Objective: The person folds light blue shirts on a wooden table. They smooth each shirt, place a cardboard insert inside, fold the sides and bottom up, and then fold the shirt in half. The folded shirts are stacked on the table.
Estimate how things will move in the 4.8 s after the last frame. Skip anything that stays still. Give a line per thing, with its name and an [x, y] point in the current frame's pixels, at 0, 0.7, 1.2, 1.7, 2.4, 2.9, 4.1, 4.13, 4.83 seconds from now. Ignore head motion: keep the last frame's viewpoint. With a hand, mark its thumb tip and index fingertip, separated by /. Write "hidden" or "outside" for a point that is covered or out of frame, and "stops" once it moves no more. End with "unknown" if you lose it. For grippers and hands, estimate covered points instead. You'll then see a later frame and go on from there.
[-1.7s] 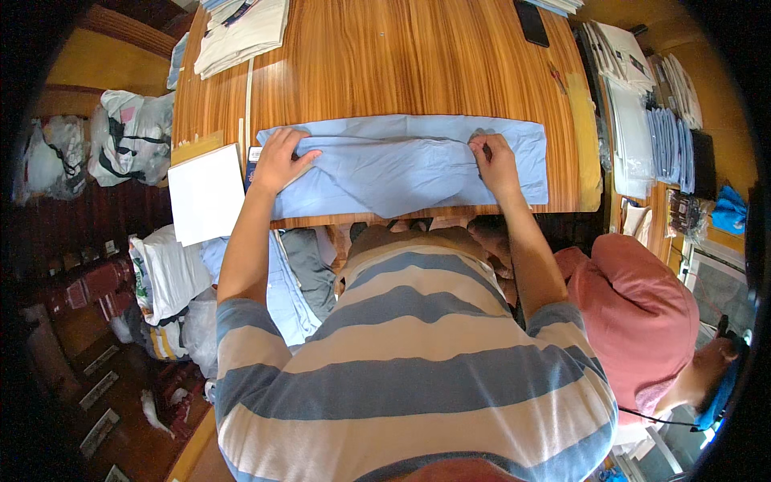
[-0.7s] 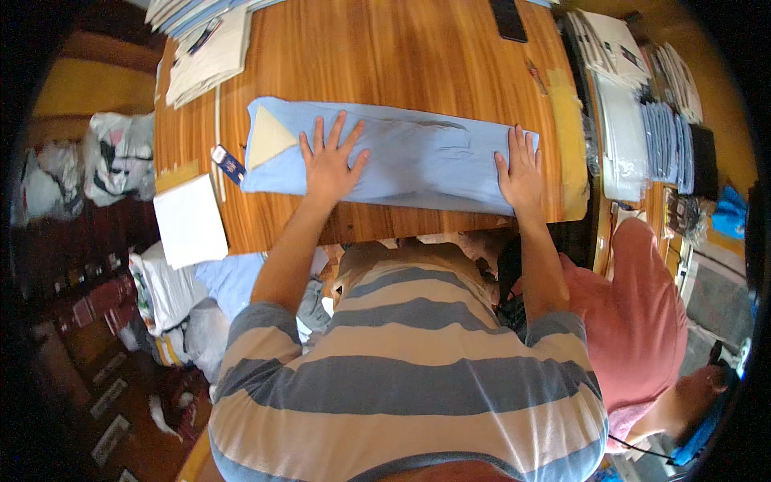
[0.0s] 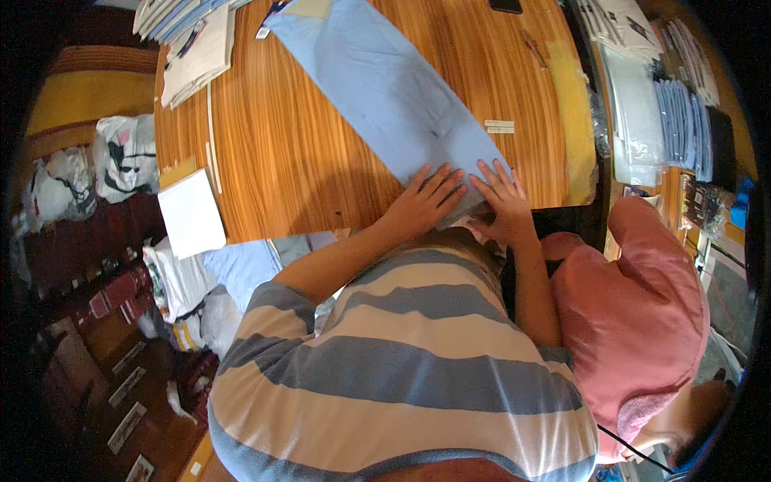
light blue shirt: [388, 96] [369, 90] [399, 133] [383, 112] [374, 97] [438, 106] [403, 136] stops
left hand: [441, 214]/[460, 186] [386, 131]/[370, 99] [397, 222]/[429, 210] [344, 110]/[360, 114] [398, 109]/[396, 77] [384, 97]/[366, 95] [359, 171]/[346, 169] [359, 172]/[346, 171] [354, 198]/[352, 198]
right hand: [480, 214]/[474, 180] [426, 80]/[433, 78] [472, 167]/[475, 148] [412, 83]/[420, 83] [414, 72]/[432, 57] [485, 137]/[488, 145] [447, 157]/[456, 152] [449, 160]/[459, 155] [455, 192]/[460, 187]

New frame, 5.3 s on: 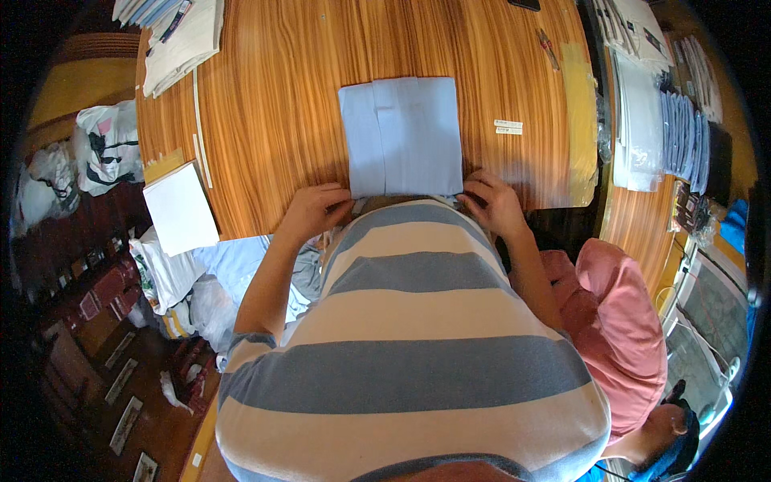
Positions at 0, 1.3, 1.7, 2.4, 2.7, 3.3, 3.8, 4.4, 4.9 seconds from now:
light blue shirt: [402, 139] [403, 145] [400, 147] [402, 155] [376, 146] [394, 145] [386, 141] [186, 45] [169, 51]
left hand: [349, 204]/[347, 199] [418, 195]/[418, 152] [401, 208]/[404, 162] [329, 144]/[336, 145] [333, 141]/[339, 143] [345, 102]/[338, 92] [348, 121]/[334, 120] [165, 57]/[165, 60] [178, 136]/[171, 133]
right hand: [463, 196]/[466, 191] [460, 194]/[468, 184] [423, 182]/[418, 147] [416, 70]/[431, 58] [396, 115]/[417, 87] [407, 153]/[422, 130] [449, 171]/[469, 168] [248, 21]/[269, 17] [269, 111]/[280, 112]

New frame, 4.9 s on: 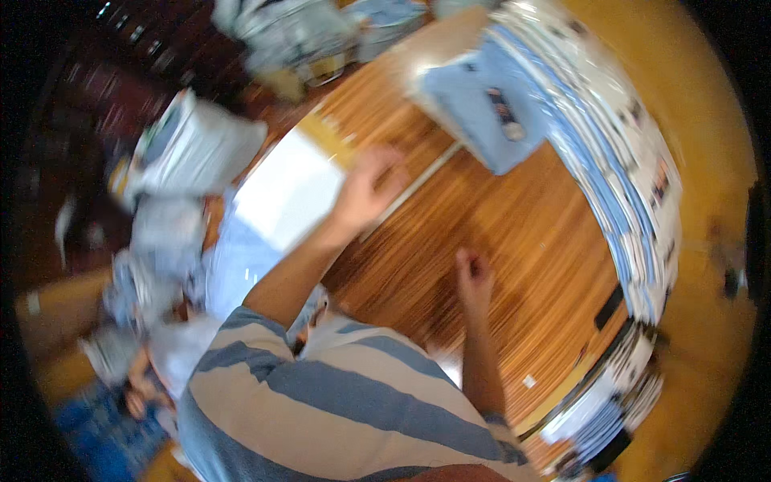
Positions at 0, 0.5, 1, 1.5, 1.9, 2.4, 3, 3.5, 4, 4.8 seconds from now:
light blue shirt: hidden [252, 264] [248, 268] [178, 387] [203, 446] [149, 321] outside [503, 453] [581, 376] [489, 325]
left hand: [404, 175]/[400, 161] [303, 395]/[301, 390] [257, 399]/[256, 394] [198, 414]/[189, 397] [189, 468]/[193, 459] [176, 399]/[169, 395] [118, 460]/[118, 447] unknown
right hand: [460, 255]/[458, 258] [320, 262]/[316, 262] [289, 211]/[295, 205] [208, 414]/[203, 404] [254, 428]/[248, 417] [220, 299]/[193, 295] outside [662, 426]/[671, 420] [573, 424]/[579, 419] [492, 382]/[517, 377]

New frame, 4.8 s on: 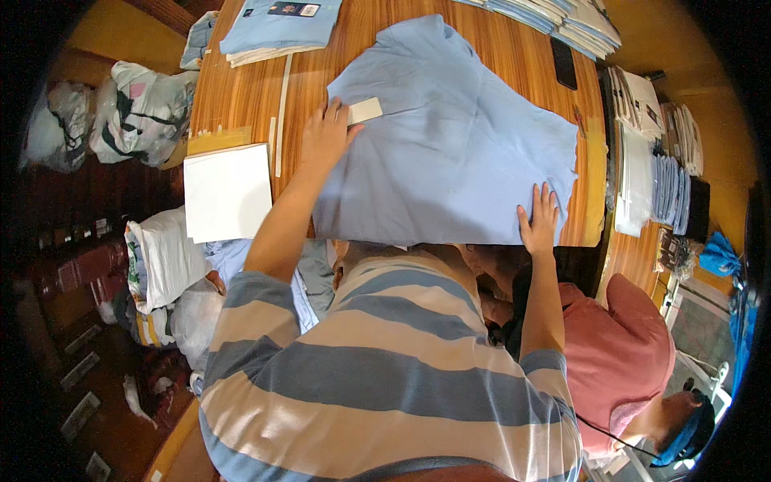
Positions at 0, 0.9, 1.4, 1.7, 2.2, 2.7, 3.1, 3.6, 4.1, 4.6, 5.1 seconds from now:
light blue shirt: [446, 151] [440, 165] [448, 167] [441, 168] [432, 146] [430, 134] [422, 125] [414, 120] [414, 120] [420, 144] [435, 134]
cardboard insert sheet: [228, 193] [228, 193] [228, 193] [228, 193] [228, 193] [228, 193] [228, 193] [228, 196] [438, 161] [534, 178] [380, 151]
left hand: [359, 126]/[344, 103] [366, 119]/[358, 99] [429, 84]/[406, 74] [401, 63]/[387, 52] [391, 52]/[383, 28] [331, 196]/[317, 168] [348, 247]/[335, 221] [251, 298]/[237, 285] [389, 177]/[382, 163] [316, 133]/[308, 107] [325, 200]/[312, 174]
right hand: [520, 207]/[539, 186] [557, 116]/[559, 120] [569, 105]/[567, 103] [555, 108]/[555, 101] [509, 78]/[524, 60] [534, 195]/[550, 173] [366, 188]/[355, 162] [281, 221]/[256, 213] [501, 173]/[495, 166] [561, 204]/[559, 197] [423, 153]/[422, 146]

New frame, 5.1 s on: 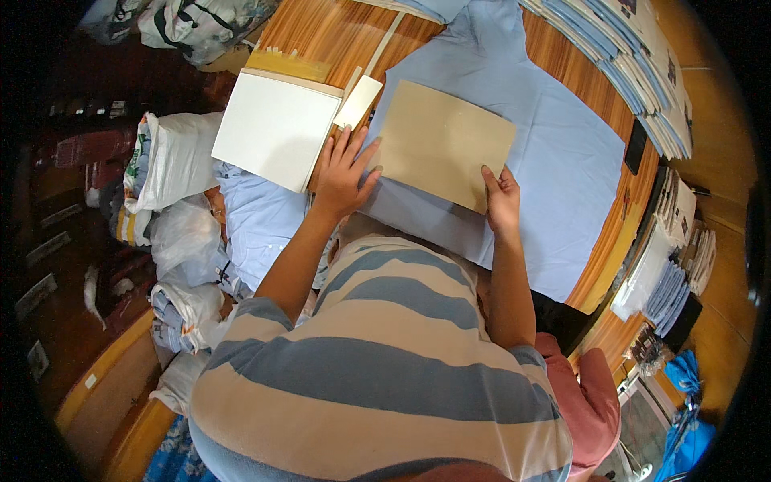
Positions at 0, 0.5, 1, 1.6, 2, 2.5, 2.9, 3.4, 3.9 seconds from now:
light blue shirt: [506, 157] [503, 165] [503, 165] [481, 182] [479, 189] [500, 156] [500, 145] [487, 150] [491, 136]
cardboard insert sheet: [445, 146] [441, 143] [432, 141] [396, 126] stops
left hand: [376, 172]/[375, 141] [381, 178]/[377, 153] [379, 175]/[373, 150] [368, 223]/[361, 209] [344, 227]/[344, 224] [429, 98]/[422, 88] [488, 139]/[498, 123] [488, 129]/[489, 120] [434, 216]/[437, 204]
right hand: [486, 169]/[486, 160] [479, 166]/[488, 160] [469, 168]/[500, 153] [546, 302]/[550, 294] [557, 306]/[551, 300] [593, 227]/[585, 232] [491, 141]/[499, 133] [598, 218]/[602, 221] [393, 145]/[389, 126]

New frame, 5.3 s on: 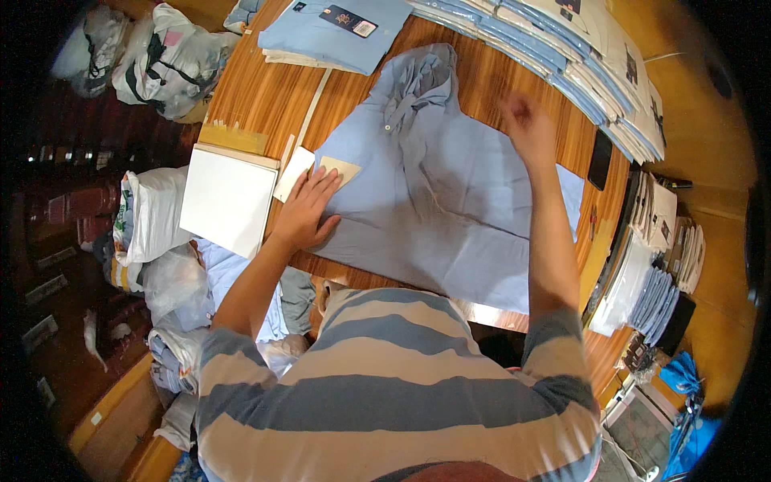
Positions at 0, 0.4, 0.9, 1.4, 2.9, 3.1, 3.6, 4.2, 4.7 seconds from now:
light blue shirt: [440, 199] [433, 195] [450, 210] [452, 216] [432, 248] [428, 248] [408, 256] [433, 260] [436, 256]
cardboard insert sheet: [340, 170] [340, 170] [340, 170] [340, 170] [340, 170] [340, 170] [340, 170] [311, 224] [307, 241]
left hand: [336, 216]/[339, 176] [341, 233]/[335, 178] [327, 228]/[338, 181] [312, 230]/[333, 192] [309, 223]/[309, 221] [307, 232]/[311, 221] [264, 233]/[276, 217] [347, 243]/[349, 223] [389, 222]/[394, 194]
right hand: [501, 109]/[511, 103] [457, 63]/[457, 53] [535, 269]/[539, 258] [515, 286]/[517, 273] [540, 317]/[543, 311] [537, 311]/[541, 302] [375, 172]/[379, 164] [517, 313]/[528, 300] [531, 287]/[549, 278]

